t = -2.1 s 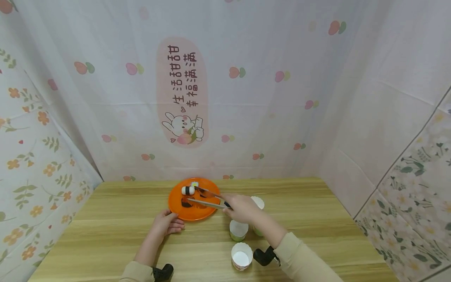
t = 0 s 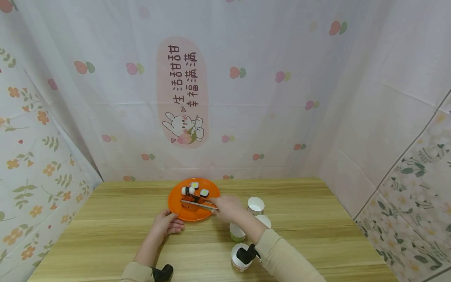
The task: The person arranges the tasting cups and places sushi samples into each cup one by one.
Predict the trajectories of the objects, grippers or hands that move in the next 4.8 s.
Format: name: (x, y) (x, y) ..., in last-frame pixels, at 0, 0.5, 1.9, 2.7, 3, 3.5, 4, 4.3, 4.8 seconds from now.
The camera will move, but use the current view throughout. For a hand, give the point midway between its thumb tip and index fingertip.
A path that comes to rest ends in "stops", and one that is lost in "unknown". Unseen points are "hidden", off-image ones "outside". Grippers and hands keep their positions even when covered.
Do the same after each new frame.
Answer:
metal tongs: (203, 203) (202, 204) (203, 204) (204, 202) (205, 201) (213, 201) (223, 202) (230, 204) (244, 204)
red roe-topped sushi: (188, 200) (189, 201) (190, 200) (190, 198) (190, 196) (198, 194) (207, 194) (214, 195) (228, 194)
right hand: (212, 209) (211, 209) (213, 210) (216, 208) (217, 208) (225, 208) (235, 209) (243, 211) (257, 213)

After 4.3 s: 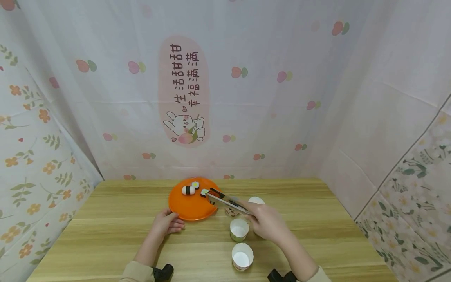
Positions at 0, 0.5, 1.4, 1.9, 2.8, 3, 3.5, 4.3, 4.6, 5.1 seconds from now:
metal tongs: (230, 204) (245, 204) (265, 205) (272, 207) (272, 208) (272, 207) (272, 208) (271, 206) (267, 203) (260, 201)
red roe-topped sushi: (215, 194) (229, 194) (249, 193) (258, 196) (259, 198) (259, 198) (261, 200) hidden hidden (258, 205)
right hand: (244, 211) (258, 213) (277, 214) (286, 216) (287, 218) (286, 219) (286, 218) (284, 214) (281, 211) (273, 207)

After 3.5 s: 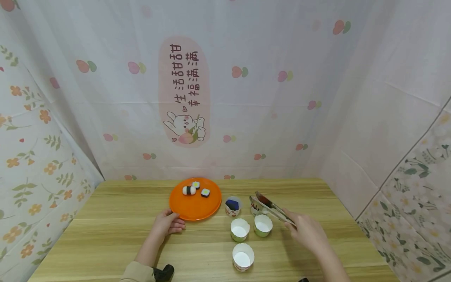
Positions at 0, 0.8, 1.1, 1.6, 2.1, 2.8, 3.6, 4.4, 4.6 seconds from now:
metal tongs: (273, 208) (271, 206) (268, 203) (261, 201) (252, 199) (240, 198) (228, 194) (220, 194) (219, 194)
right hand: (287, 218) (285, 214) (282, 211) (273, 207) (265, 207) (252, 204) (240, 199) (229, 199) (227, 200)

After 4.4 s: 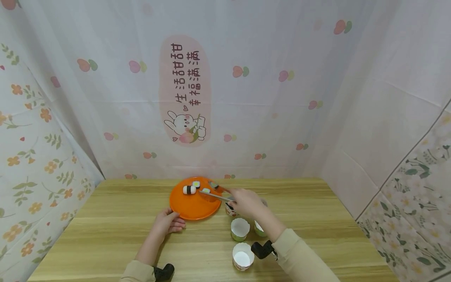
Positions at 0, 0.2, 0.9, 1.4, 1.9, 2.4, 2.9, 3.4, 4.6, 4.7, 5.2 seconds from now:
metal tongs: (221, 193) (219, 193) (216, 192) (216, 193) (216, 192) (217, 193) (218, 192) (221, 193) (232, 200) (234, 202) (241, 204)
green-centered maki roll: (206, 191) (206, 191) (206, 191) (207, 190) (210, 188) (210, 189) (211, 188) (212, 188) (217, 193) (218, 194) (224, 197)
right hand: (229, 199) (228, 199) (224, 197) (224, 199) (224, 200) (225, 199) (227, 200) (230, 200) (244, 205) (245, 207) (255, 212)

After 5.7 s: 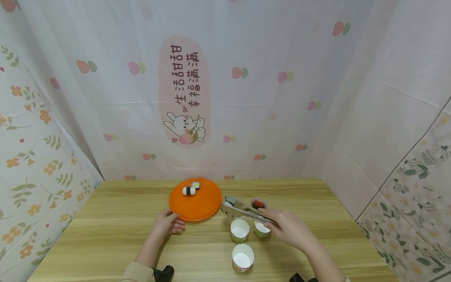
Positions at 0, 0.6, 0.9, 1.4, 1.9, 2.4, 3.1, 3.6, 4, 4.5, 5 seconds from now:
metal tongs: (248, 211) (256, 220) (259, 223) (260, 226) (258, 226) (255, 222) (249, 212) (242, 203) (238, 198) (229, 191) (224, 189)
green-centered maki roll: (229, 203) (235, 212) (238, 215) (239, 228) (235, 232) stops
right hand: (264, 220) (272, 227) (275, 230) (277, 233) (276, 233) (272, 229) (263, 219) (257, 210) (251, 205) (242, 197) (235, 195)

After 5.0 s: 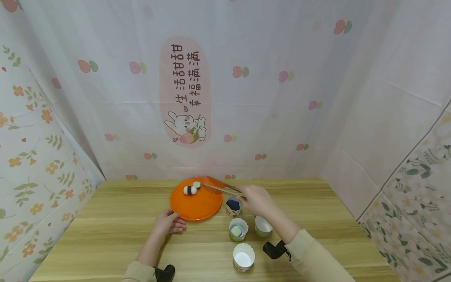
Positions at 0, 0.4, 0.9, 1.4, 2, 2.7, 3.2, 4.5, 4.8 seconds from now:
metal tongs: (225, 188) (222, 186) (217, 186) (215, 186) (213, 187) (211, 185) (209, 185) (212, 185) (213, 186)
right hand: (236, 194) (232, 193) (228, 193) (224, 192) (222, 193) (221, 193) (219, 193) (224, 195) (226, 195)

